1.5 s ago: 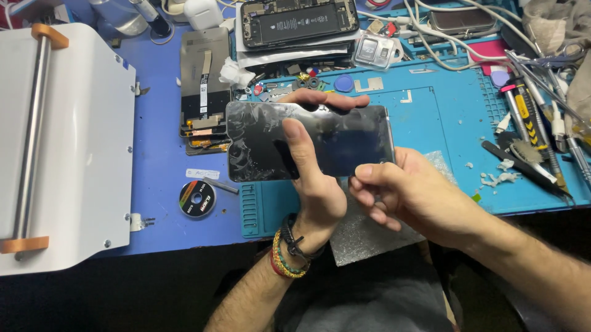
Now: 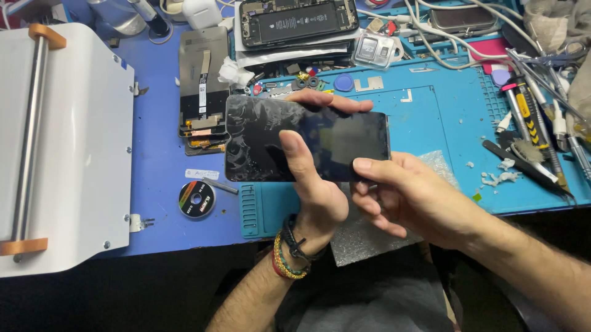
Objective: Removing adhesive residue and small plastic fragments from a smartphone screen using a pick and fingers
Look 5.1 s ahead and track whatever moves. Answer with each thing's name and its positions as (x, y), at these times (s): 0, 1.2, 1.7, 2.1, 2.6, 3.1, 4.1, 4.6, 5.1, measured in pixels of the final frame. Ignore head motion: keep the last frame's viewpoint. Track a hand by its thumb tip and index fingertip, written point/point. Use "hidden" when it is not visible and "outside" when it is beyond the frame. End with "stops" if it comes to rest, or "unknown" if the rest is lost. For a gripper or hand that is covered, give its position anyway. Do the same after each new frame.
black smartphone screen: (307, 141) (301, 139) (298, 138) (289, 141) (308, 138) (313, 135) (308, 146) (304, 159) (305, 157)
left hand: (286, 137)/(324, 106) (278, 138)/(317, 100) (260, 144)/(317, 98) (246, 141)/(299, 98) (270, 133)/(323, 93) (285, 125)/(327, 95) (299, 141)/(330, 105) (303, 160)/(329, 112) (300, 154)/(329, 109)
right hand: (357, 163)/(363, 196) (366, 174)/(364, 173) (372, 174)/(373, 176) (395, 178)/(398, 184) (517, 150)/(541, 177) (498, 171)/(501, 146) (378, 180)/(365, 207) (360, 188)/(376, 217) (360, 195)/(375, 215)

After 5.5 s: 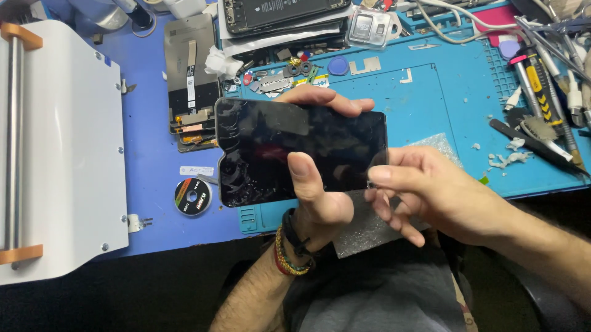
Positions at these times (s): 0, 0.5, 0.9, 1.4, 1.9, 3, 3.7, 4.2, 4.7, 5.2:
black smartphone screen: (302, 151) (302, 153) (296, 144) (301, 153) (290, 136) (311, 119) (344, 103) (342, 103) (327, 103) (326, 102)
left hand: (298, 157)/(326, 99) (299, 157)/(325, 101) (277, 141)/(315, 95) (292, 153)/(318, 99) (261, 126)/(307, 90) (258, 108)/(334, 78) (308, 91)/(379, 66) (308, 87)/(382, 64) (266, 95)/(353, 48) (286, 98)/(359, 49)
right hand: (369, 174)/(372, 196) (398, 172)/(363, 194) (373, 199)/(376, 203) (369, 181)/(380, 204) (387, 195)/(366, 212) (374, 179)/(361, 170) (352, 162)/(358, 157) (364, 147)/(366, 141) (502, 113)/(499, 128) (538, 134)/(515, 137)

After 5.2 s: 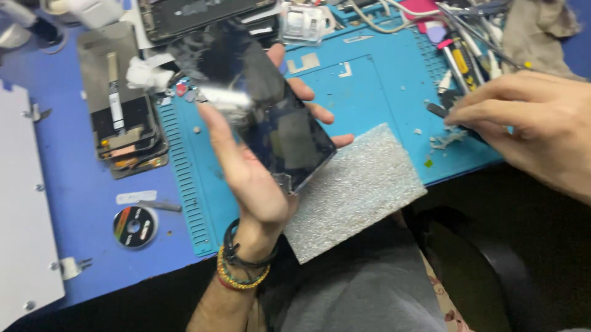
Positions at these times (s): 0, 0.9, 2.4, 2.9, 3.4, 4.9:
black smartphone screen: (254, 109) (257, 104) (254, 106) (254, 104) (249, 109) (198, 117)
clump of whitish adhesive scraps: (447, 139) (447, 139) hidden (440, 154) (422, 154) (422, 154)
left hand: (203, 111)/(282, 49) (200, 112)/(283, 49) (206, 108)/(280, 49) (211, 104)/(280, 49) (192, 125)/(257, 49) (173, 170)/(185, 59)
right hand: (467, 115)/(448, 120) (453, 135)/(435, 132) (430, 149)/(425, 139) (440, 152)/(451, 126) (378, 160)/(380, 141) (448, 150)/(428, 132)

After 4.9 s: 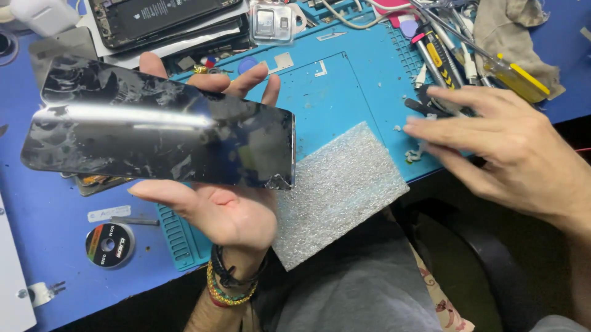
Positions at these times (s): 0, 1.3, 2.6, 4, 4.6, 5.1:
black smartphone screen: (164, 129) (172, 172) (189, 144) (187, 140) (189, 135) (191, 135)
left hand: (135, 190)/(147, 66) (164, 221)/(160, 107) (190, 173)/(283, 121) (140, 178)/(190, 80) (143, 170)/(195, 78) (141, 168)/(196, 80)
right hand: (431, 146)/(409, 129) (290, 174)/(286, 208) (277, 188)/(304, 221) (276, 178)/(290, 213) (297, 211)/(289, 216) (291, 191)/(285, 216)

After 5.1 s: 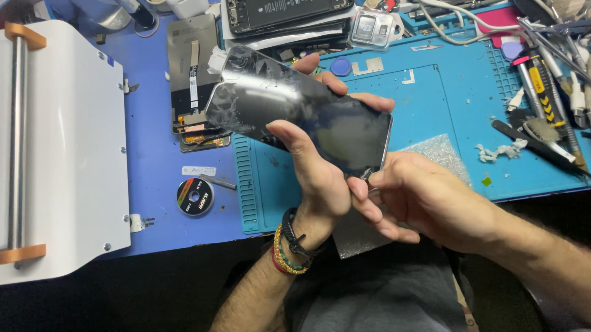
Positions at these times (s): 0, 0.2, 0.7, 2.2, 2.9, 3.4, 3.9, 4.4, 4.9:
black smartphone screen: (301, 113) (301, 111) (302, 109) (303, 108) (303, 109) (300, 109) (289, 116) stops
left hand: (271, 129)/(316, 67) (275, 131)/(319, 67) (272, 135)/(322, 61) (277, 131)/(324, 64) (277, 127)/(321, 63) (280, 135)/(320, 63) (266, 139)/(303, 67) (279, 147)/(305, 67) (273, 143)/(303, 66)
right hand: (370, 181)/(360, 202) (362, 157)/(370, 207) (376, 156)/(364, 208) (383, 156)/(366, 207) (359, 169)/(368, 206) (354, 171)/(368, 208) (386, 169)/(360, 204) (364, 182)/(362, 195) (399, 153)/(358, 194)

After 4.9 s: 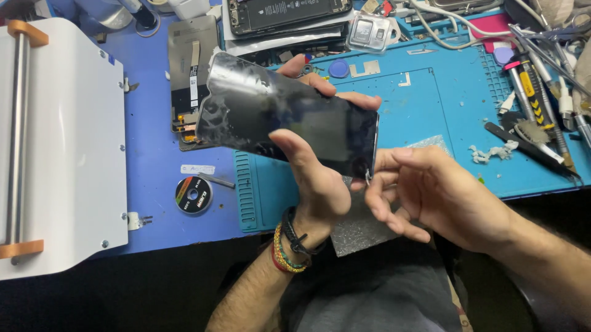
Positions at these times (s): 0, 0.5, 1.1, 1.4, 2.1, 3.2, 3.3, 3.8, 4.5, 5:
black smartphone screen: (289, 115) (291, 126) (288, 118) (290, 121) (276, 117) (299, 112) (299, 111) (307, 111) (316, 107) (315, 107)
left hand: (276, 139)/(304, 66) (288, 155)/(305, 72) (270, 138)/(300, 67) (286, 151)/(307, 74) (242, 120)/(276, 64) (282, 121)/(308, 61) (284, 120)/(309, 59) (276, 126)/(330, 57) (278, 124)/(344, 58) (282, 122)/(342, 57)
right hand: (396, 151)/(356, 191) (365, 175)/(370, 214) (401, 166)/(360, 214) (365, 177)/(370, 207) (412, 190)/(389, 202) (510, 151)/(503, 127) (521, 147)/(499, 135) (503, 146)/(495, 141) (532, 153)/(524, 143) (529, 136)/(517, 140)

